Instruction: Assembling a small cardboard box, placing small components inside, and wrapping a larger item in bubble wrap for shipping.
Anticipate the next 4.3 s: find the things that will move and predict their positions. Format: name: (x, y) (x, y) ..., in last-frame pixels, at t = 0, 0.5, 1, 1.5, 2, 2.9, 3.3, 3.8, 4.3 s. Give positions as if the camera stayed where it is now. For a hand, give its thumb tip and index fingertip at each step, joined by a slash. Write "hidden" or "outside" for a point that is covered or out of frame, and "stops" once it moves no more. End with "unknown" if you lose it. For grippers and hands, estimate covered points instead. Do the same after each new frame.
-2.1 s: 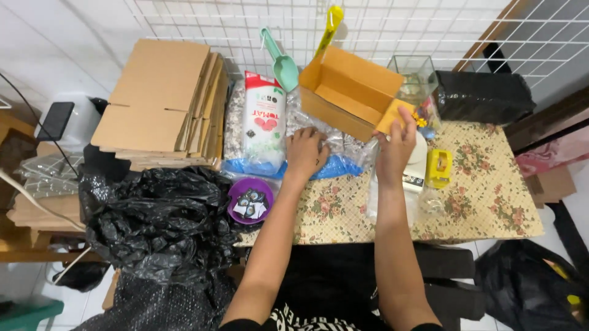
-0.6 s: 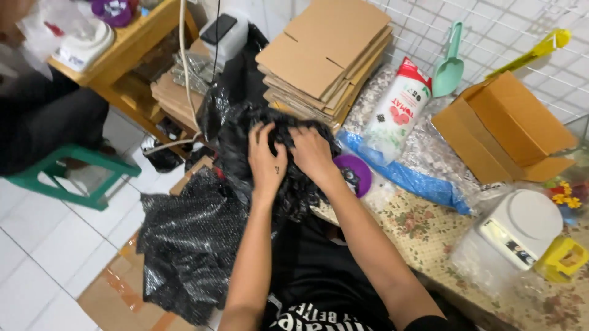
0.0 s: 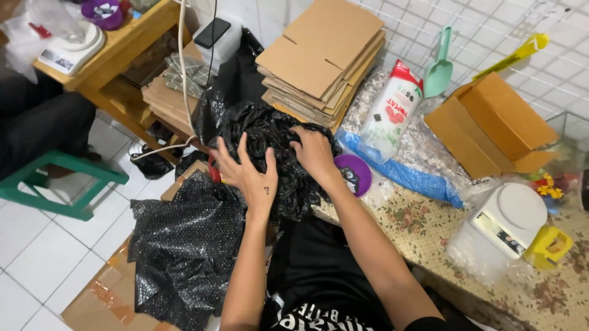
black plastic carrier bag: (281, 138) (288, 129) (308, 117) (428, 143) (491, 174) (478, 170) (438, 165) (452, 169) (448, 179)
left hand: (270, 152)/(244, 134) (277, 145)/(252, 126) (292, 138)/(276, 116) (425, 139)/(412, 136) (436, 142)/(439, 134) (430, 174)/(456, 157) (438, 149)/(452, 129) (440, 161)/(454, 153) (432, 151)/(445, 159)
right hand: (291, 144)/(289, 131) (299, 129)/(294, 125) (329, 121)/(327, 115) (471, 146)/(470, 130) (536, 179)/(542, 174) (518, 172)/(516, 172) (438, 155)/(448, 142) (472, 163)/(478, 155) (471, 173)/(468, 165)

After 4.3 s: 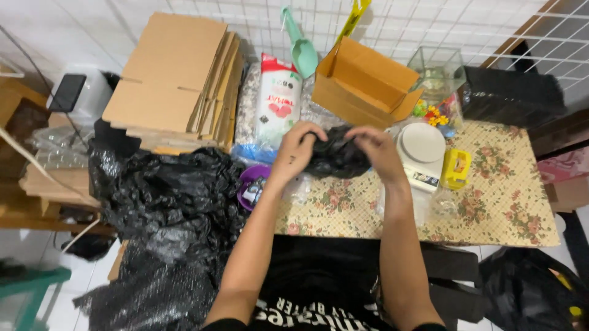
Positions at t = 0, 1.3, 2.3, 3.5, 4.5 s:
black plastic carrier bag: (337, 154) (330, 140) (329, 162) (334, 178) (348, 181)
left hand: (313, 134)/(326, 138) (316, 143)/(309, 117) (307, 158)/(314, 146) (320, 145)/(319, 148) (347, 131)/(336, 123)
right hand: (353, 139)/(348, 134) (340, 143)/(344, 111) (342, 148)/(349, 132) (339, 148)/(352, 130) (337, 143)/(354, 117)

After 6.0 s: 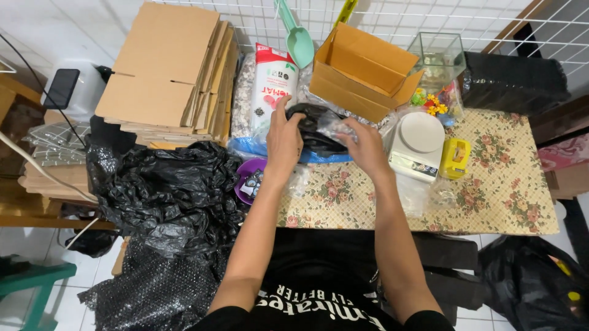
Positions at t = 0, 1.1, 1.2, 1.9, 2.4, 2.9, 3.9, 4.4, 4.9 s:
black plastic carrier bag: (318, 131) (327, 129) (327, 128) (333, 125) (339, 119) (339, 125) (351, 132) (348, 126) (342, 124)
small clear packet of pebble-like pieces: (337, 129) (338, 121) (334, 125) (336, 120) (319, 127) (326, 131) (335, 137) (335, 134) hidden
left hand: (291, 129)/(302, 122) (302, 139)/(307, 113) (302, 133)/(306, 108) (314, 129)/(317, 110) (309, 129)/(315, 111) (309, 125)/(310, 123) (334, 137)/(334, 130) (333, 134)/(334, 127) (300, 113)/(316, 105)
right hand: (334, 139)/(337, 131) (336, 125)/(341, 122) (332, 133)/(335, 129) (341, 128)/(344, 121) (319, 134)/(316, 122) (336, 140)/(345, 129) (389, 117)/(394, 106) (347, 155)/(356, 132) (357, 131)/(367, 119)

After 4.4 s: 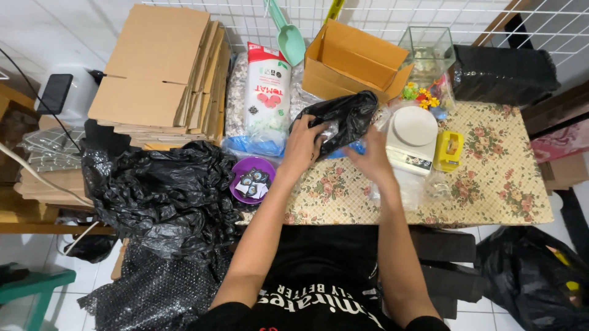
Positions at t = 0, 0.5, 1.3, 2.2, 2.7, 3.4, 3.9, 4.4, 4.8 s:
black plastic carrier bag: (341, 122) (334, 120) (326, 103) (329, 130) (338, 130) (344, 136) (327, 97) (331, 91) (318, 77)
left hand: (325, 131)/(326, 124) (292, 111)/(307, 102) (312, 121)/(311, 121) (319, 133)/(323, 148) (318, 137)/(324, 135) (307, 140)/(317, 139) (294, 114)/(293, 101) (309, 109)/(298, 107) (298, 104)/(288, 96)
right hand: (341, 152)/(349, 129) (349, 127)/(359, 116) (353, 122)/(365, 107) (353, 134)/(343, 120) (339, 129)/(364, 69) (384, 102)/(392, 65) (346, 123)/(348, 116) (349, 113)/(354, 107) (356, 116)/(360, 102)

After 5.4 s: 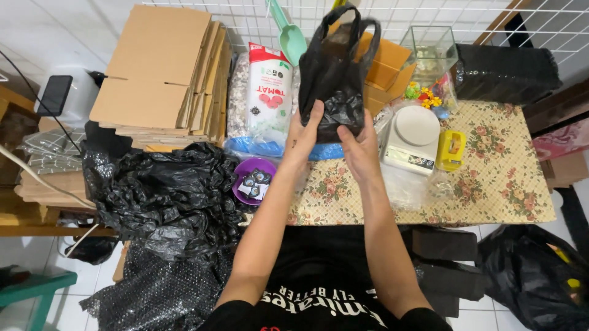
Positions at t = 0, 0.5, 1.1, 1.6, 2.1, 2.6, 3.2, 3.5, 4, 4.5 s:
black plastic carrier bag: (333, 87) (326, 96) (315, 122) (363, 79) (335, 90) (334, 104) (331, 109) (347, 136) (340, 141) (337, 138)
left hand: (330, 87)/(305, 90) (316, 98)/(308, 86) (283, 59)/(280, 53) (322, 112)/(320, 99) (326, 124)/(326, 121) (328, 122)/(331, 133) (317, 135)/(337, 112) (354, 159)/(353, 131) (341, 131)/(341, 140) (330, 115)/(335, 129)
right hand: (337, 125)/(349, 106) (326, 136)/(335, 119) (330, 158)/(332, 149) (348, 120)/(358, 108) (333, 129)/(341, 123) (342, 124)/(334, 128) (351, 131)/(378, 97) (364, 125)/(386, 102) (350, 139)/(354, 108) (341, 123)/(344, 115)

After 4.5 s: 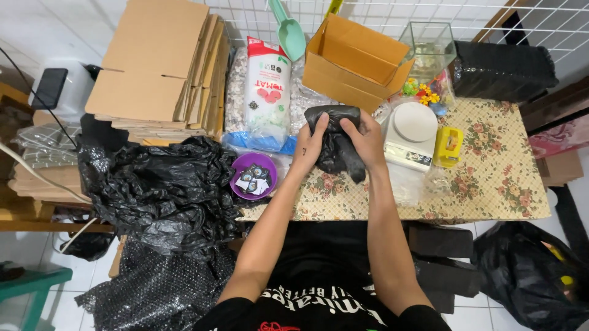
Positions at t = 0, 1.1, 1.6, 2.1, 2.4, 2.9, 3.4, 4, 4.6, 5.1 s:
black plastic carrier bag: (334, 133) (330, 134) (330, 123) (328, 122) (333, 115) (337, 116) (332, 128) (333, 129) (328, 122) (331, 116)
left hand: (328, 109)/(333, 124) (322, 119)/(325, 105) (329, 122)/(306, 92) (324, 119)/(318, 108) (326, 124)/(310, 109) (324, 127)/(334, 119) (331, 126)/(325, 106) (328, 125)/(327, 116) (320, 122)/(319, 116) (335, 111)/(321, 105)
right hand: (338, 118)/(342, 110) (346, 118)/(337, 116) (337, 129)/(352, 103) (334, 128)/(345, 108) (342, 121)/(353, 105) (341, 123)/(353, 108) (350, 125)/(347, 113) (336, 126)/(347, 118) (339, 125)/(338, 116) (337, 121)/(336, 115)

